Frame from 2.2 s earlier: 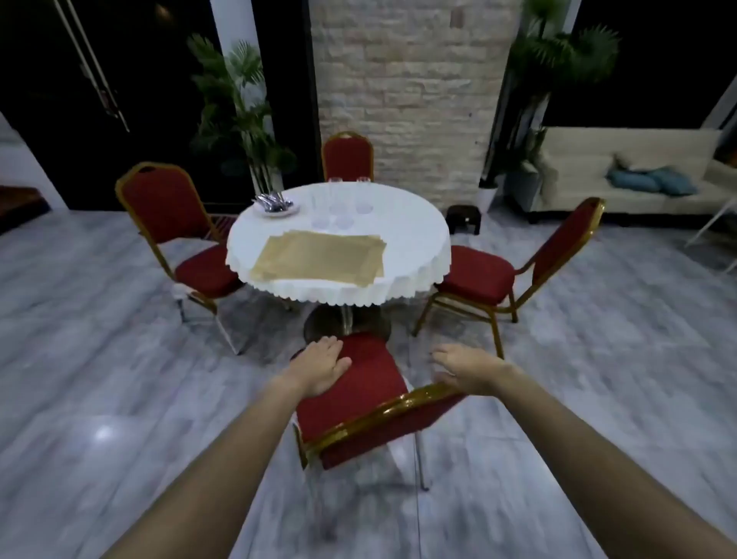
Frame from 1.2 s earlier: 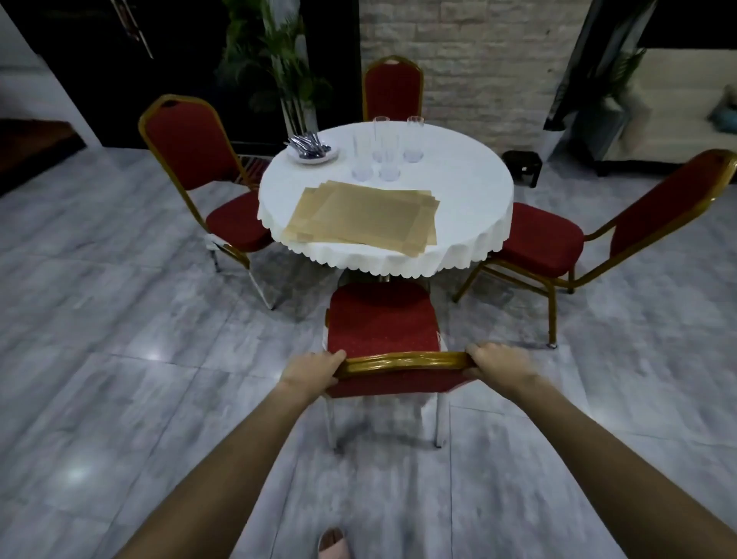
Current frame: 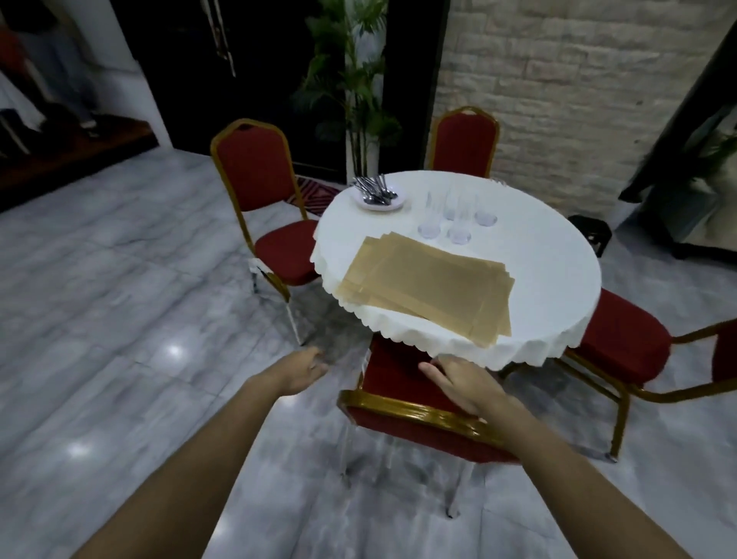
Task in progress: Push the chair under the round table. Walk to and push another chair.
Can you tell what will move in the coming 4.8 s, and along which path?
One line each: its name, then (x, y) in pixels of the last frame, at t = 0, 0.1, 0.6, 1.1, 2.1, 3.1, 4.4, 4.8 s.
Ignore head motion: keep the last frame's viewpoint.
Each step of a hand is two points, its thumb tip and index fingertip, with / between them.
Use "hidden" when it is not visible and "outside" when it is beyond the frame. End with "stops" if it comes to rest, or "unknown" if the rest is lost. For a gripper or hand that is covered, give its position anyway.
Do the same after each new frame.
red chair with gold frame: (274, 225) (274, 225) (274, 225) (274, 225) (274, 225) (274, 225) (291, 215) (304, 224)
left hand: (326, 364)/(322, 354) (297, 343)/(290, 335) (102, 261)/(93, 251) (98, 200)/(92, 196) (117, 113)/(116, 109) (271, 99)/(281, 98) (269, 131)/(272, 135) (272, 139)/(277, 143)
right hand: (420, 362)/(431, 372) (372, 335)/(385, 339) (162, 250)/(185, 255) (140, 190)/(159, 199) (142, 103)/(157, 112) (274, 97)/(282, 104) (229, 142)/(235, 148) (237, 156)/(239, 162)

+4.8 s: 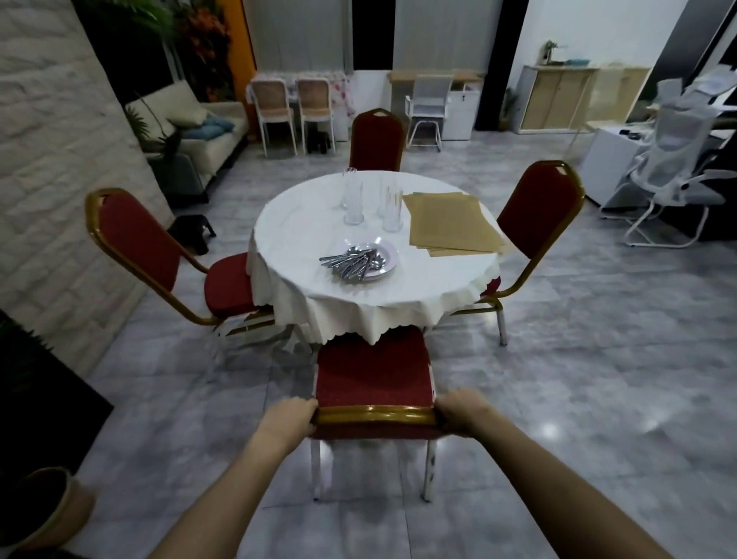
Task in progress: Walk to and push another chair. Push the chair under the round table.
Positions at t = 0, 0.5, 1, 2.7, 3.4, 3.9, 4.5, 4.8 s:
red chair with gold frame: (373, 398) (386, 367) (384, 361) hidden hidden hidden (123, 154) (123, 154)
left hand: (311, 420)/(311, 411) (329, 377)/(328, 370) (325, 371)/(326, 366) outside (2, 169)/outside (96, 141)/(100, 144) (176, 163)/(183, 169) (153, 186)/(166, 193)
right hand: (440, 425)/(446, 413) (464, 375)/(455, 363) (455, 368)/(451, 364) (41, 194)/(56, 201) (34, 152)/(43, 159) (132, 146)/(144, 155) (173, 181)/(185, 190) (128, 201)/(135, 215)

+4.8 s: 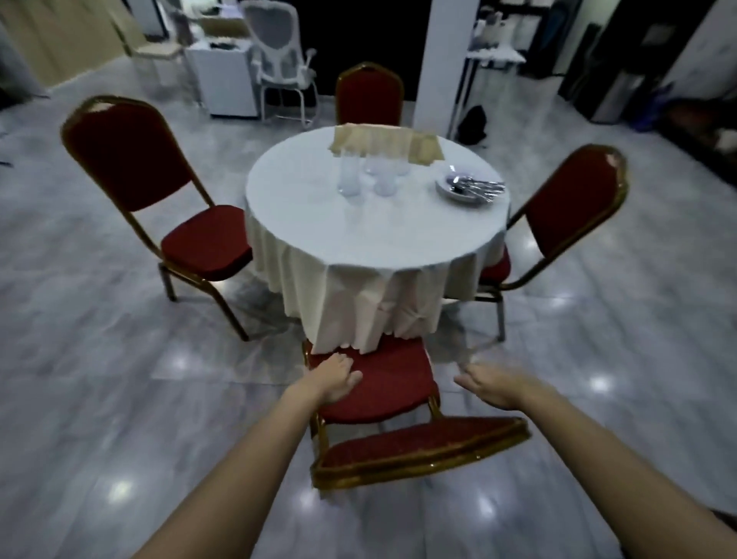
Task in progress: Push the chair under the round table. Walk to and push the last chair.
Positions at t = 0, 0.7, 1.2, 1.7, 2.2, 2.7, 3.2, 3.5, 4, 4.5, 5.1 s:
red chair with gold frame: (386, 415) (384, 413) (383, 396) (370, 364) (370, 350) (369, 350) (333, 344) stops
left hand: (360, 370)/(350, 367) (406, 486)/(412, 443) (385, 434)/(381, 415) (326, 375)/(319, 362) (321, 350)/(320, 339) (331, 365)/(322, 344) (182, 298)/(165, 292) outside outside outside outside
right hand: (453, 374)/(459, 378) (486, 459)/(499, 442) (468, 422)/(486, 409) (435, 378)/(441, 370) (433, 354)/(440, 348) (425, 350)/(441, 357) (276, 262)/(296, 279) (106, 240)/(131, 244) outside/(1, 207) outside outside

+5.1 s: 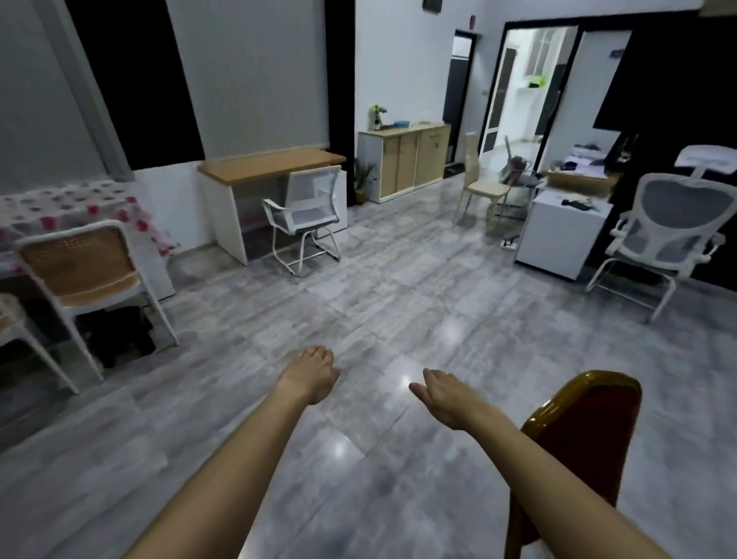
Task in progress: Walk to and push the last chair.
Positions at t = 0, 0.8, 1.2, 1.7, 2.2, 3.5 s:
red chair with gold frame: (582, 455) (582, 455) (582, 455) (582, 455) (610, 462) outside
left hand: (336, 364)/(328, 347) (513, 266)/(511, 265) (664, 312)/(681, 313) (626, 375)/(657, 397) (611, 386)/(619, 395) (712, 491)/(720, 500)
right hand: (416, 383)/(432, 390) (569, 294)/(582, 307) (704, 378)/(718, 407) (591, 382)/(589, 442) (540, 417)/(545, 433) outside

